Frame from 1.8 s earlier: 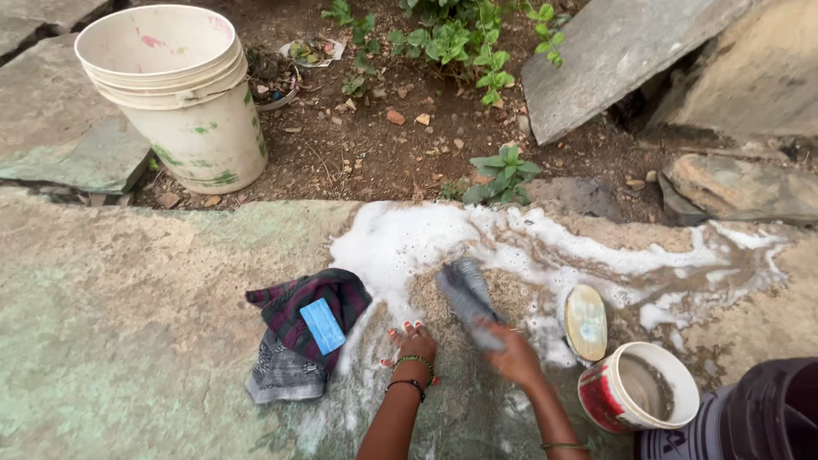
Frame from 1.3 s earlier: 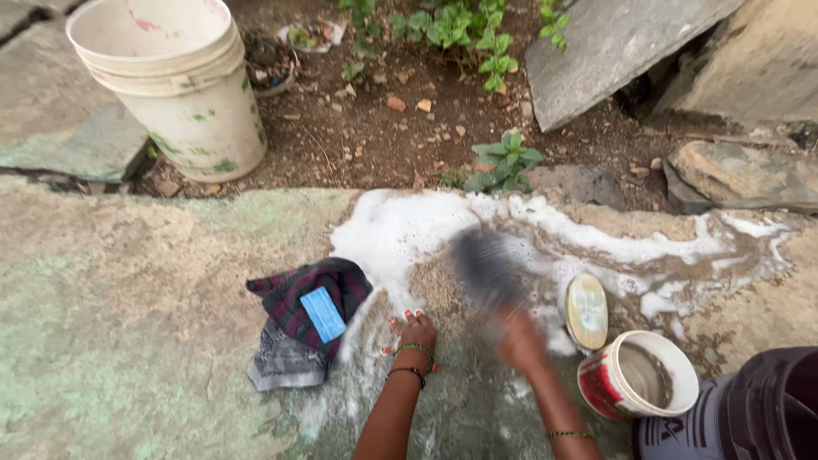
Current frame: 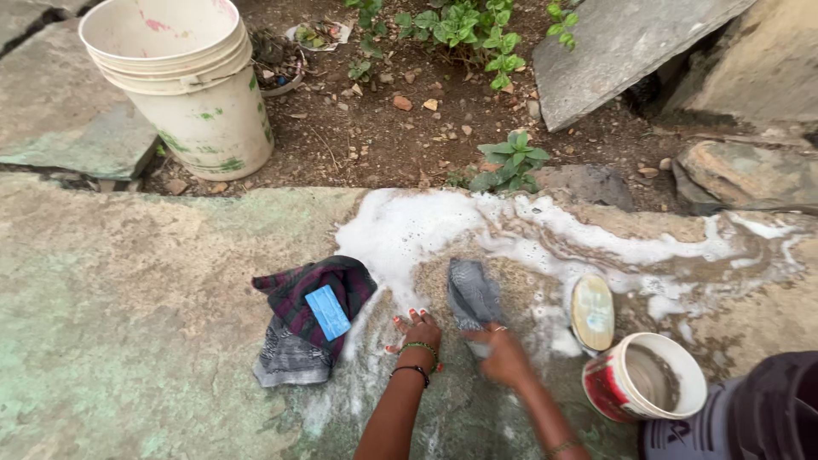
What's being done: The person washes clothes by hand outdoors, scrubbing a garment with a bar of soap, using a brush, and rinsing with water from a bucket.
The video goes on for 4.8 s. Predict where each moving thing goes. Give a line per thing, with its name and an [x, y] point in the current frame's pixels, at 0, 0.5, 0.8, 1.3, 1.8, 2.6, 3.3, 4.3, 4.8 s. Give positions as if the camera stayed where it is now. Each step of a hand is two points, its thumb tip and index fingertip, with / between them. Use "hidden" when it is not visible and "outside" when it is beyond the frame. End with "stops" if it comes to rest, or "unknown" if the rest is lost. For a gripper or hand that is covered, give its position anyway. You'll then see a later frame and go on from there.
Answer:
grey patterned wet cloth: [474, 302] [524, 328] [455, 295] [454, 290] [482, 303] [536, 291] [563, 277] [478, 296] [623, 244]
left hand: [436, 356]/[426, 316] [441, 360]/[427, 313] [446, 362]/[424, 312] [447, 355]/[428, 311] [439, 365]/[457, 314] stops
right hand: [494, 352]/[476, 320] [539, 259]/[552, 244] [479, 289]/[509, 271] [448, 324]/[495, 306] [485, 327]/[491, 312] [537, 314]/[575, 291] [554, 291]/[595, 285] [492, 347]/[492, 307] [535, 273]/[555, 262]

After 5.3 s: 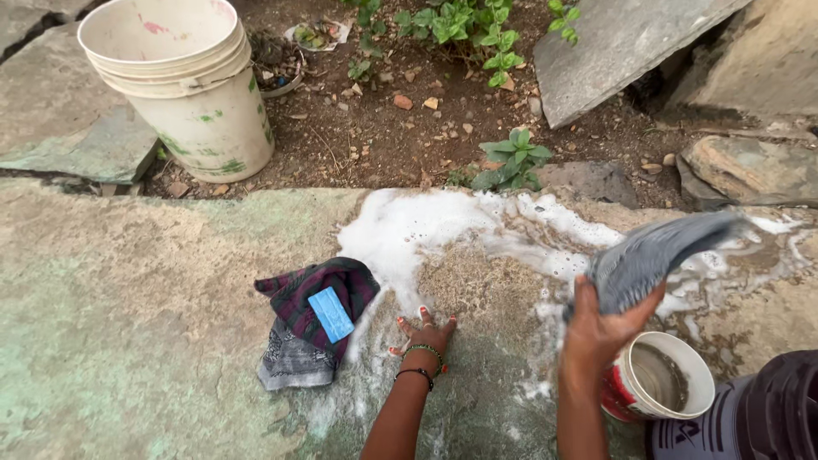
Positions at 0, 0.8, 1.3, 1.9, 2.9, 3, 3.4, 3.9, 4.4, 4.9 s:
grey patterned wet cloth: [652, 259] [485, 313] [481, 302] [459, 329] [476, 257] [456, 269] [463, 314] [471, 312] [476, 300] [492, 298]
small red and white bucket: [656, 378] [656, 378] [658, 377] [589, 384] [614, 365] [611, 361] [584, 340] [616, 342] [598, 360] [628, 347]
left hand: [441, 354]/[457, 321] [467, 318]/[459, 309] [492, 323]/[482, 318] [484, 248]/[469, 234] [510, 162]/[496, 186] [515, 195]/[483, 205] [493, 269]/[498, 258] [508, 267]/[521, 259] [531, 233]/[508, 237] [527, 240]/[514, 232]
right hand: [575, 283]/[648, 272] [619, 385]/[656, 370] [648, 385]/[656, 376] [566, 374]/[555, 348] [595, 359]/[590, 334] [582, 354]/[574, 329] [535, 348]/[525, 323] [604, 329]/[609, 315] [557, 356]/[560, 332] [614, 331]/[627, 319]

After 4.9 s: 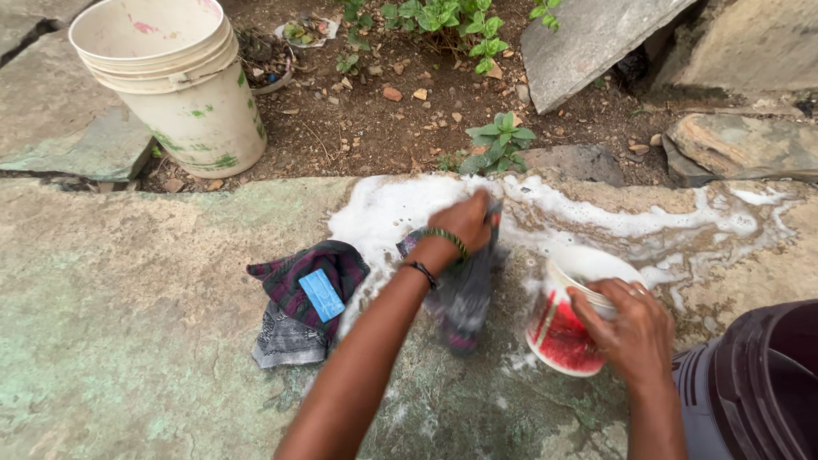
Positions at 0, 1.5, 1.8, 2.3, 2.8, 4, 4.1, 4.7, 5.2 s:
grey patterned wet cloth: [463, 275] [451, 290] [454, 300] [452, 300] [449, 308] [450, 295] [442, 299] [448, 332] [443, 311]
small red and white bucket: [583, 310] [618, 370] stops
left hand: [493, 218]/[482, 211] [452, 250]/[446, 256] [448, 260]/[447, 273] [441, 269]/[437, 279] [436, 259]/[442, 272] [433, 268]/[441, 285] [430, 269]/[428, 280] [472, 356]/[449, 327] [452, 303]/[439, 301]
right hand: [573, 298]/[588, 288] [461, 266]/[466, 273] [463, 255]/[461, 261] [458, 264]/[463, 271] [449, 264]/[464, 263] [454, 270]/[451, 273] [444, 282]/[446, 274] [439, 366]/[447, 339] [443, 305]/[446, 297]

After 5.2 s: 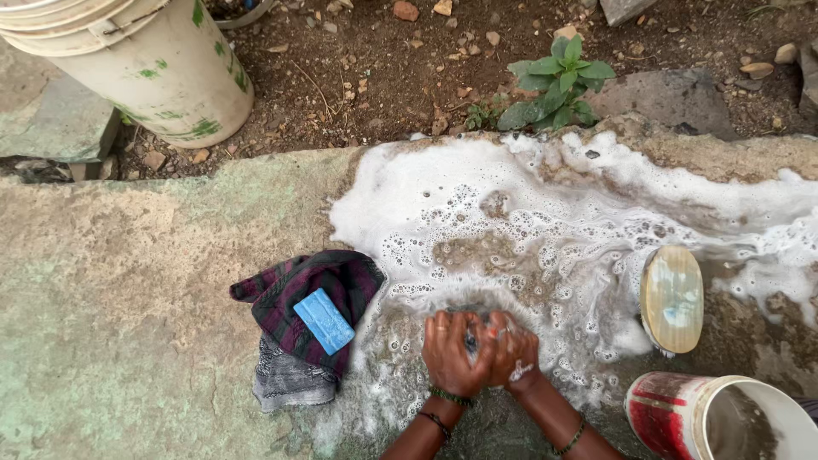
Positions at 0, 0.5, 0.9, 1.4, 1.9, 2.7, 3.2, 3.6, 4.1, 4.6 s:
grey patterned wet cloth: [476, 340] [483, 287] [490, 308] [491, 285] [493, 287] [501, 293] [501, 285] [494, 280] [490, 285] [550, 306]
small red and white bucket: [716, 422] [716, 422] [716, 422] [696, 408] outside [639, 459] outside outside outside [717, 454]
left hand: [488, 334]/[470, 325] [487, 274]/[460, 254] [453, 308]/[447, 302] [487, 313]/[486, 284] [502, 299]/[493, 245] [487, 297]/[480, 276] [528, 287]/[515, 280] [516, 292]/[496, 264] [525, 302]/[516, 272] [554, 197]/[597, 170]
right hand: [476, 331]/[479, 317] [467, 271]/[499, 251] [677, 367]/[717, 357] [678, 425]/[682, 412] outside/[602, 413] [599, 454]/[615, 403] [533, 451]/[551, 386] [585, 437]/[602, 361] [557, 417]/[586, 358] [700, 422]/[727, 424]

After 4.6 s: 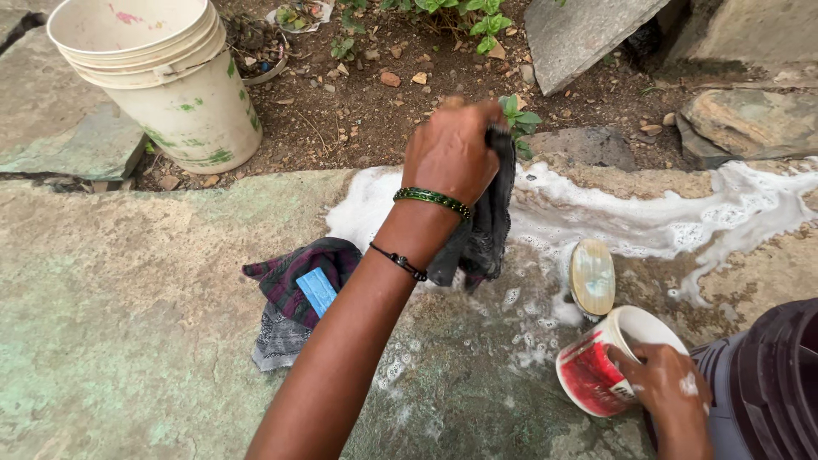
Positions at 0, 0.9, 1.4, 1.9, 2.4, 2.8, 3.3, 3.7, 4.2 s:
grey patterned wet cloth: [483, 211] [445, 283] [442, 263] [447, 279] [448, 285] [445, 288] [452, 278] [450, 307] [445, 291]
small red and white bucket: [617, 362] [604, 388] stops
left hand: [481, 142]/[501, 126] [443, 233]/[436, 240] [433, 251]/[412, 248] [441, 271]/[418, 253] [437, 267]/[425, 258] [433, 269]/[433, 270] [441, 267]/[442, 280] [436, 273]/[432, 272] [437, 279]/[428, 272]
right hand: [612, 353]/[633, 359] [469, 236]/[475, 240] [442, 265]/[476, 249] [447, 270]/[479, 252] [451, 279]/[463, 275] [454, 276]/[475, 264] [459, 259]/[457, 262] [446, 260]/[462, 262] [451, 272]/[460, 265]

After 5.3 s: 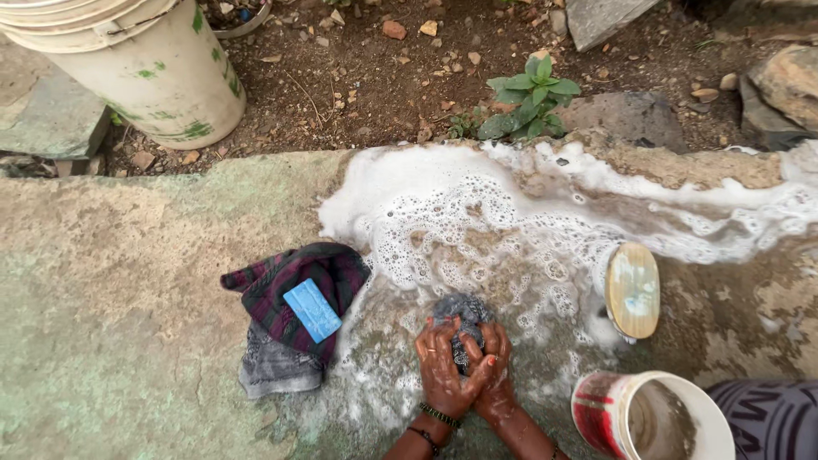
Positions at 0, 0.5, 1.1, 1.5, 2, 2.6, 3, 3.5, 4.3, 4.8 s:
grey patterned wet cloth: [463, 330] [460, 327] [457, 306] [457, 304] [448, 329] [481, 320] [436, 372] [422, 368] [458, 338] [473, 353]
left hand: [489, 358]/[457, 325] [470, 332]/[447, 320] [453, 285]/[450, 283] [453, 285]/[453, 275] [449, 297]/[437, 287] [398, 317]/[374, 286] [425, 346]/[436, 312] [393, 327]/[404, 302] [349, 305]/[319, 292] [365, 300]/[398, 286]
right hand: [454, 362]/[468, 336] [457, 344]/[466, 328] [428, 314]/[465, 268] [433, 308]/[466, 270] [444, 322]/[466, 294] [667, 276]/[651, 271] [427, 404]/[469, 277] [443, 355]/[460, 314] [551, 320]/[554, 304] [614, 322]/[626, 305]

